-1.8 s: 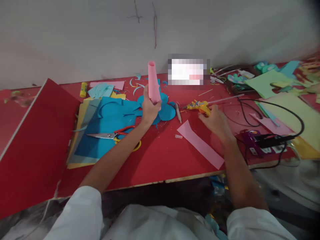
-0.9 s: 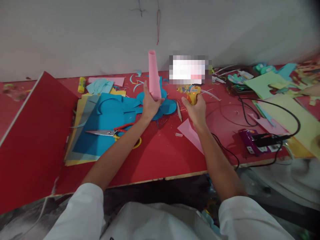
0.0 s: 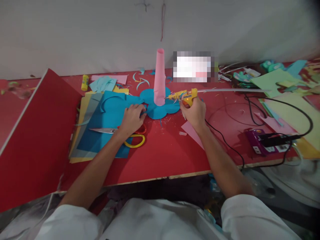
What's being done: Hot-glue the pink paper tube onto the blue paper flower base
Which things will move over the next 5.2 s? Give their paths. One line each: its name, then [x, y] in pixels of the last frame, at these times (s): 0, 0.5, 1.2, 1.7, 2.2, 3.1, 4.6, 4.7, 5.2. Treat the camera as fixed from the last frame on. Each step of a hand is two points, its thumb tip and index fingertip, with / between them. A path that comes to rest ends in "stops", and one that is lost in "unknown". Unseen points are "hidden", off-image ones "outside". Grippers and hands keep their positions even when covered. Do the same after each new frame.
yellow hot glue gun: [185, 97] [185, 98] [176, 100] stops
left hand: [145, 112]/[145, 112] [150, 115]/[150, 114] [147, 111]/[146, 110] [144, 111]/[145, 108] [147, 112]/[148, 111] [156, 116]/[157, 117] [159, 120]/[162, 116] [161, 121]/[162, 116] [162, 121]/[161, 118]
right hand: [181, 102]/[186, 99] [182, 104]/[186, 100] [181, 108]/[181, 100] stops

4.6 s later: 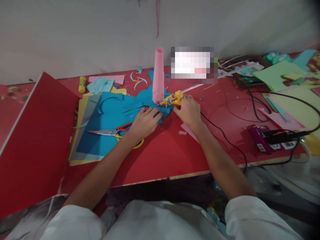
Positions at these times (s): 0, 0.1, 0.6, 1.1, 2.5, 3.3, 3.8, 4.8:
right hand: [176, 105]/[178, 97] [176, 105]/[178, 97] [178, 105]/[180, 98] [178, 106]/[178, 99] [184, 106]/[181, 98] [181, 106]/[177, 98] stops

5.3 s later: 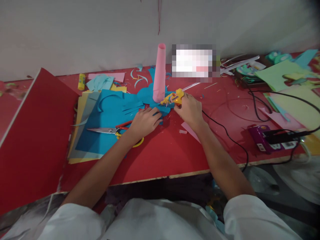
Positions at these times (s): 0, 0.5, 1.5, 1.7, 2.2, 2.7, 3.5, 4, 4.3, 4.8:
pink paper tube: [160, 73] [160, 73] [160, 73] [160, 73] [160, 73] [156, 65] [150, 68] [163, 75] stops
blue paper flower base: [158, 105] [158, 105] [158, 105] [158, 105] [158, 105] [160, 102] [150, 103] [160, 107] stops
yellow hot glue gun: [174, 97] [174, 98] [177, 96] [177, 97] [183, 93] [187, 92] [192, 91] [191, 92] [185, 95] [177, 99]
left hand: [161, 119]/[160, 116] [161, 120]/[160, 117] [161, 120]/[161, 116] [161, 120]/[161, 117] [157, 84]/[147, 56] [162, 74]/[157, 68] [159, 81]/[152, 71] [167, 91]/[163, 72] [165, 89]/[162, 74] [165, 90]/[162, 76]
right hand: [177, 104]/[178, 97] [176, 103]/[178, 97] [180, 104]/[181, 97] [180, 104]/[181, 98] [182, 101]/[186, 93] [184, 99]/[188, 95] [187, 96]/[191, 95] [187, 100]/[192, 95] [185, 102]/[187, 96] [182, 106]/[180, 99]

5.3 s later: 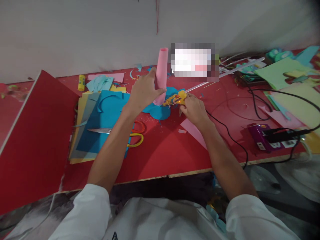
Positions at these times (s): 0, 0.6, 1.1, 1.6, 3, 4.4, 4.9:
left hand: [165, 89]/[160, 76] [128, 95]/[131, 93] [127, 110]/[123, 109] [141, 106]/[143, 104] [157, 119]/[159, 114] [166, 123]/[165, 118] [166, 123]/[165, 117]
right hand: [183, 105]/[180, 99] [184, 105]/[180, 99] [181, 104]/[182, 96] [181, 105]/[181, 98] [180, 105]/[181, 97] stops

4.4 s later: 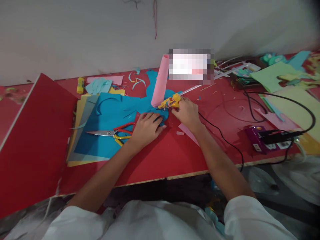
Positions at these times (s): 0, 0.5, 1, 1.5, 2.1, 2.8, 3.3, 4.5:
right hand: [175, 108]/[176, 100] [177, 107]/[177, 100] [179, 107]/[179, 101] [179, 107]/[178, 101] [179, 107]/[177, 100] [183, 106]/[179, 100] stops

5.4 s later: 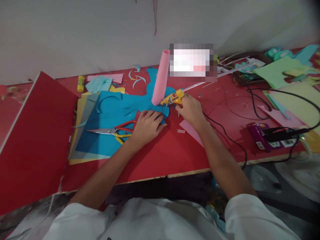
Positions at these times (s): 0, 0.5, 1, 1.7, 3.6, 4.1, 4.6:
pink paper tube: [162, 78] [162, 78] [162, 78] [162, 78] [150, 67] [159, 70] [161, 71]
yellow hot glue gun: [174, 98] [173, 99] [172, 99] [172, 99] [185, 94] [184, 95] [179, 98]
left hand: [165, 124]/[164, 117] [165, 123]/[164, 117] [165, 123]/[164, 117] [165, 124]/[164, 118] [160, 56]/[149, 59] [165, 74]/[161, 66] [166, 74]/[158, 51]
right hand: [180, 105]/[179, 98] [179, 105]/[177, 98] [179, 106]/[176, 99] [180, 106]/[177, 98] [184, 101]/[187, 94] [184, 102]/[186, 94] [179, 104]/[180, 97]

